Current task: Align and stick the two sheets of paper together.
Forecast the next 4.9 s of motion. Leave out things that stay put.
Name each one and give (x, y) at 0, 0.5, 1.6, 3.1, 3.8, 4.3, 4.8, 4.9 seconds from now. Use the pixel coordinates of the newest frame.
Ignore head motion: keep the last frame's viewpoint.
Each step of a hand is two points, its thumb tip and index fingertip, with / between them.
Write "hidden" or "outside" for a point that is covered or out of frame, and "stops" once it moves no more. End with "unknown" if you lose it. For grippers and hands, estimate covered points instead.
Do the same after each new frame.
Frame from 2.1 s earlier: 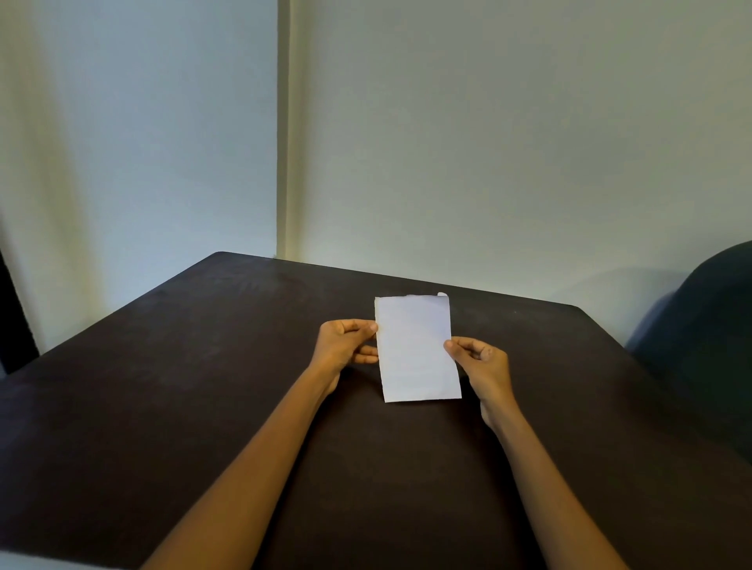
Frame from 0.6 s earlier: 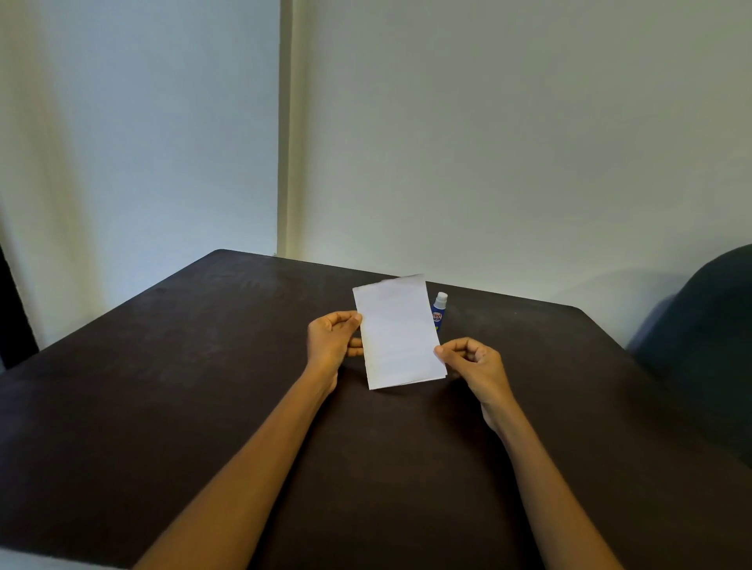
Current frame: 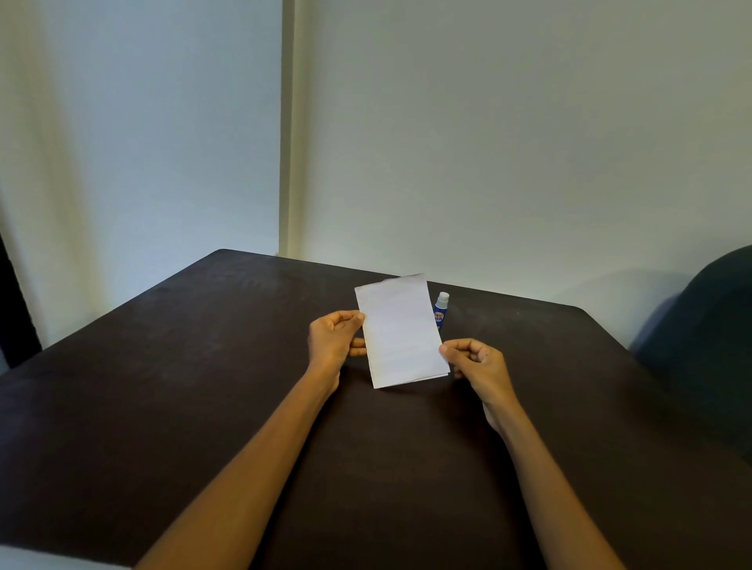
two white paper sheets: (401, 333) (397, 337) (417, 315) (421, 303) (426, 300) (463, 293) (451, 319) (452, 322)
left hand: (359, 314)/(363, 313) (358, 313)/(361, 314) (383, 317)/(384, 319) (393, 330)/(394, 337) (398, 340)/(400, 343) (422, 337)/(421, 332) (422, 357)/(423, 355) (420, 359)/(423, 356)
right hand: (440, 346)/(441, 346) (433, 358)/(434, 363) (446, 345)/(445, 359) (442, 344)/(440, 363) (467, 331)/(462, 331) (444, 331)/(441, 329) (458, 330)/(456, 334) (443, 336)/(446, 336)

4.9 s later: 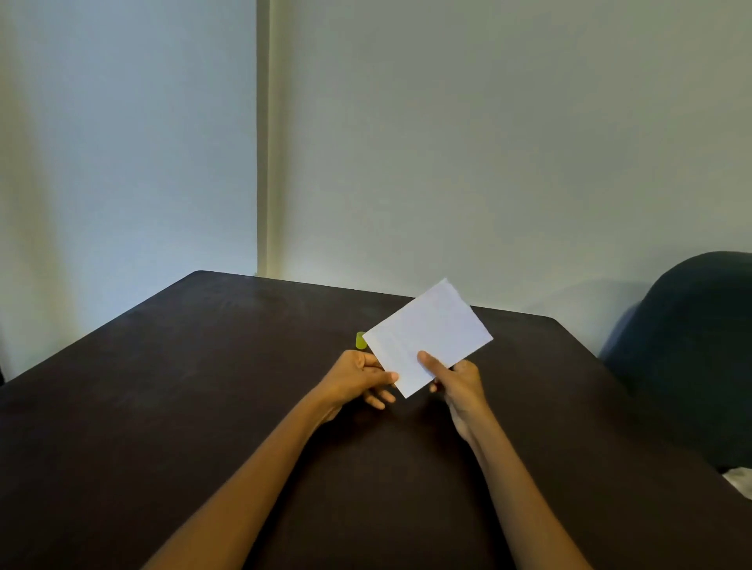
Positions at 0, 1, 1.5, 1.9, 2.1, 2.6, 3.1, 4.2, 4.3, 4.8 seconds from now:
two white paper sheets: (428, 337) (383, 333) (396, 347) (396, 335) (401, 328) (423, 367) (404, 344) (388, 356) (382, 365) (408, 407)
left hand: (398, 375)/(401, 372) (399, 363)/(391, 350) (403, 381)/(396, 365) (366, 341)/(352, 332) (375, 354)/(380, 340) (389, 385)/(406, 365) (390, 343)/(401, 348) (366, 326)/(375, 326) (342, 316)/(352, 314) (388, 367)/(384, 342)
right hand: (419, 351)/(422, 351) (422, 352)/(419, 351) (439, 345)/(440, 363) (425, 358)/(442, 350) (423, 362)/(420, 347) (453, 342)/(447, 330) (409, 367)/(429, 336) (405, 365)/(409, 351) (401, 370)/(403, 354) (406, 366)/(409, 350)

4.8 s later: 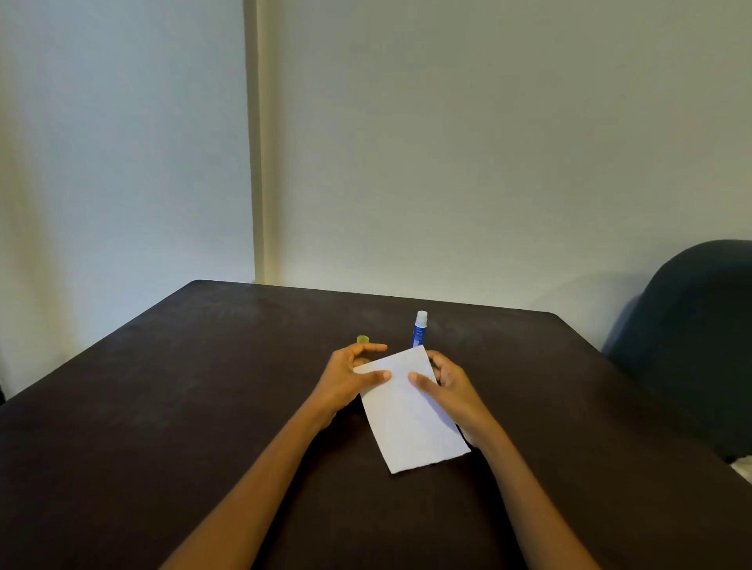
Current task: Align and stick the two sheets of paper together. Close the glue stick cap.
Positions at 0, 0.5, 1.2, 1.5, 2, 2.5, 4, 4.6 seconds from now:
two white paper sheets: (411, 410) (414, 419) (415, 375) (406, 360) (398, 355) (453, 360) (465, 400) (466, 398)
left hand: (389, 370)/(385, 345) (395, 376)/(395, 354) (380, 363)/(387, 346) (370, 353)/(374, 335) (383, 356)/(359, 329) (424, 392)/(419, 346) (440, 413)/(435, 376) (411, 358)/(401, 330)
right hand: (407, 369)/(410, 352) (407, 366)/(412, 360) (411, 362)/(436, 337) (413, 356)/(432, 338) (424, 353)/(415, 371) (471, 358)/(481, 378) (446, 380)/(455, 362) (408, 337)/(425, 334)

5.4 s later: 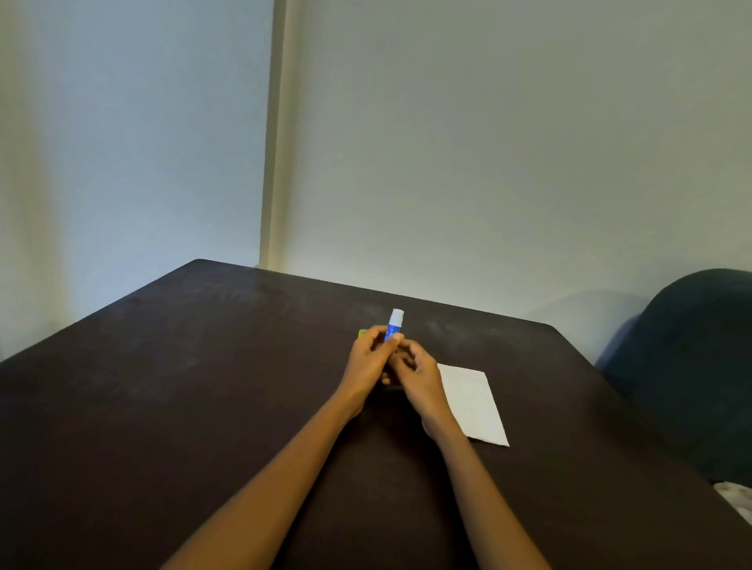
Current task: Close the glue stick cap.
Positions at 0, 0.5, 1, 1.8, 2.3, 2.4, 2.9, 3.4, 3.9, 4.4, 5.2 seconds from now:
left hand: (396, 335)/(401, 335) (378, 320)/(397, 313) (393, 331)/(398, 324) (400, 333)/(396, 320) (405, 341)/(408, 321) (399, 335)/(401, 317) (400, 337)/(405, 324) (401, 335)/(406, 322) (394, 329)/(397, 318) (389, 328)/(393, 316) (393, 333)/(396, 320)
right hand: (389, 350)/(385, 336) (383, 349)/(371, 346) (384, 348)/(385, 340) (394, 350)/(407, 348) (402, 352)/(418, 351) (397, 349)/(408, 338) (391, 354)/(402, 351) (389, 355)/(406, 351) (387, 348)/(389, 341) (390, 348)/(383, 338) (387, 350)/(384, 333)

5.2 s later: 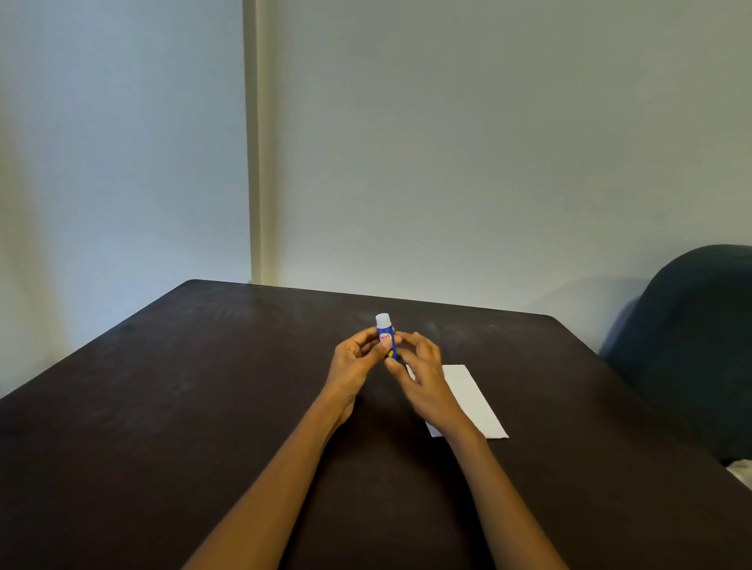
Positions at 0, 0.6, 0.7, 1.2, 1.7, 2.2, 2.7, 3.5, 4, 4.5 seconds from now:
blue glue stick: (387, 337) (397, 347) (398, 350) (397, 350) (391, 343) (394, 345) (388, 341) (387, 337) (380, 334) (345, 331)
left hand: (388, 341)/(391, 327) (399, 348)/(401, 331) (400, 351)/(402, 332) (401, 356)/(400, 333) (397, 350)/(396, 330) (396, 349)/(397, 328) (391, 345)/(391, 327) (390, 340)/(389, 326) (384, 337)/(380, 323) (349, 332)/(340, 322)
right hand: (384, 358)/(380, 342) (390, 364)/(403, 351) (389, 366)/(402, 351) (391, 365)/(396, 344) (390, 361)/(390, 350) (389, 362)/(392, 348) (386, 360)/(392, 342) (385, 355)/(389, 343) (380, 358)/(393, 340) (355, 342)/(361, 338)

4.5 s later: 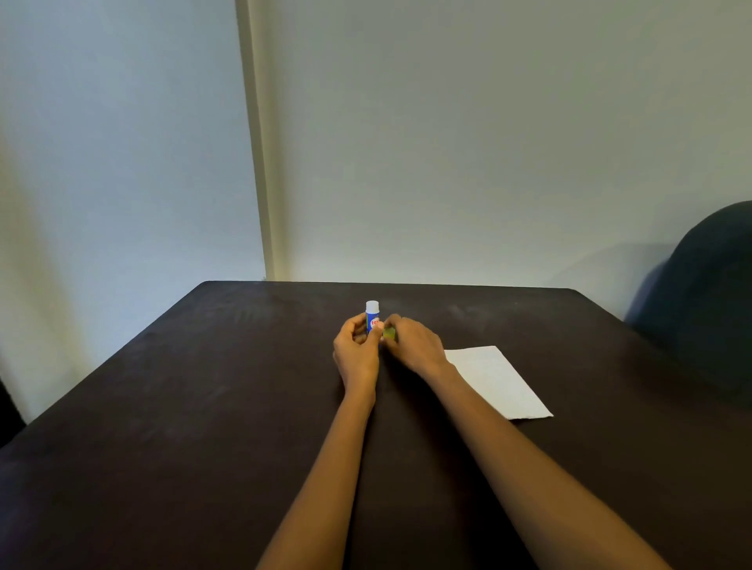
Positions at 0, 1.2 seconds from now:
blue glue stick: (372, 321) (419, 343)
yellow glue stick cap: (390, 335) (425, 318)
left hand: (377, 322)/(366, 312) (423, 333)/(430, 336)
right hand: (382, 332)/(387, 327) (398, 371)/(421, 305)

